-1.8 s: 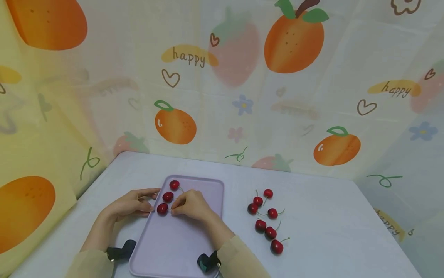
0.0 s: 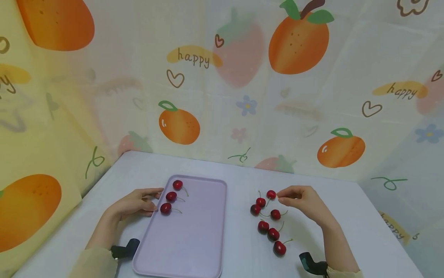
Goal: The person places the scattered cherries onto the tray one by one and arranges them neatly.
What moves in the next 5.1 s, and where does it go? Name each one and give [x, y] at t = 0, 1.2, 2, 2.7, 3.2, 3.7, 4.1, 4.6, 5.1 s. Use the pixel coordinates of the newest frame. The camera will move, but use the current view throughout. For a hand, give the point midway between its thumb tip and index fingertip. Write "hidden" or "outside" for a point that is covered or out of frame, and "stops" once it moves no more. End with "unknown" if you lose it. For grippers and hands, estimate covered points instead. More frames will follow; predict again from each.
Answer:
red cherry with stem: [280, 249] [280, 249] [280, 248] [279, 248] [276, 243] [270, 238] [261, 230] [244, 219] [225, 211]
right hand: [273, 198] [285, 236] [285, 235] [284, 235] [282, 231] [277, 227] [268, 222] [252, 212] [233, 205]

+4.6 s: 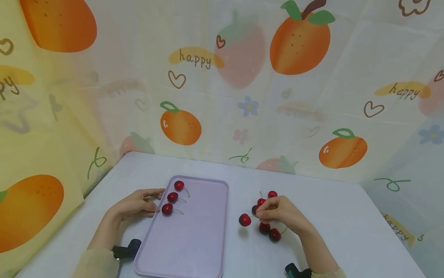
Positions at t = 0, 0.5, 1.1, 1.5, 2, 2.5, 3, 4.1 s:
red cherry with stem: [245, 220] [226, 212] [204, 203] [189, 201] [173, 203] [165, 208] [162, 220] hidden
right hand: [253, 213] [235, 205] [212, 197] [199, 194] [183, 199] [174, 203] [170, 213] unknown

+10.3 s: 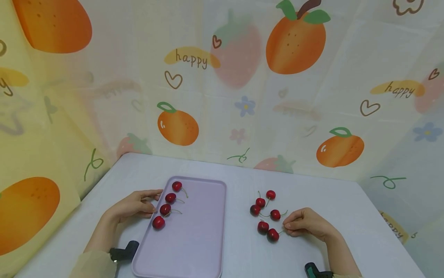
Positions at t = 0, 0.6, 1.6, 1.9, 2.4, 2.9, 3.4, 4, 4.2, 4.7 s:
red cherry with stem: [273, 235] [271, 237] [262, 235] [256, 234] [245, 228] [232, 223] [215, 222] [194, 223] [188, 225] [175, 232]
right hand: [279, 224] [278, 223] [270, 222] [265, 221] [255, 216] [243, 213] [227, 213] [206, 215] [200, 217] [183, 224]

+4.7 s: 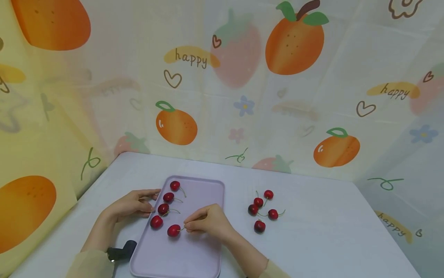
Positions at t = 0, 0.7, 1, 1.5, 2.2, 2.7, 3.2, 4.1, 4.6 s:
red cherry with stem: [173, 231] [162, 238] [158, 239] stops
right hand: [182, 223] [173, 230] [172, 229] [171, 229] [173, 228] [174, 227] [179, 223] [220, 196] [254, 189]

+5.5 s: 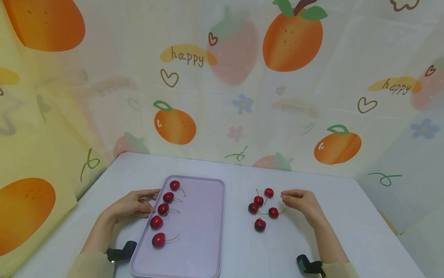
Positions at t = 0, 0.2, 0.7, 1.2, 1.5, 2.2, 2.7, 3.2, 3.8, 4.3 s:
right hand: [278, 194] [280, 196] [280, 201] [279, 204] [279, 205] [279, 205] [279, 206] [280, 204] [281, 202] [280, 196]

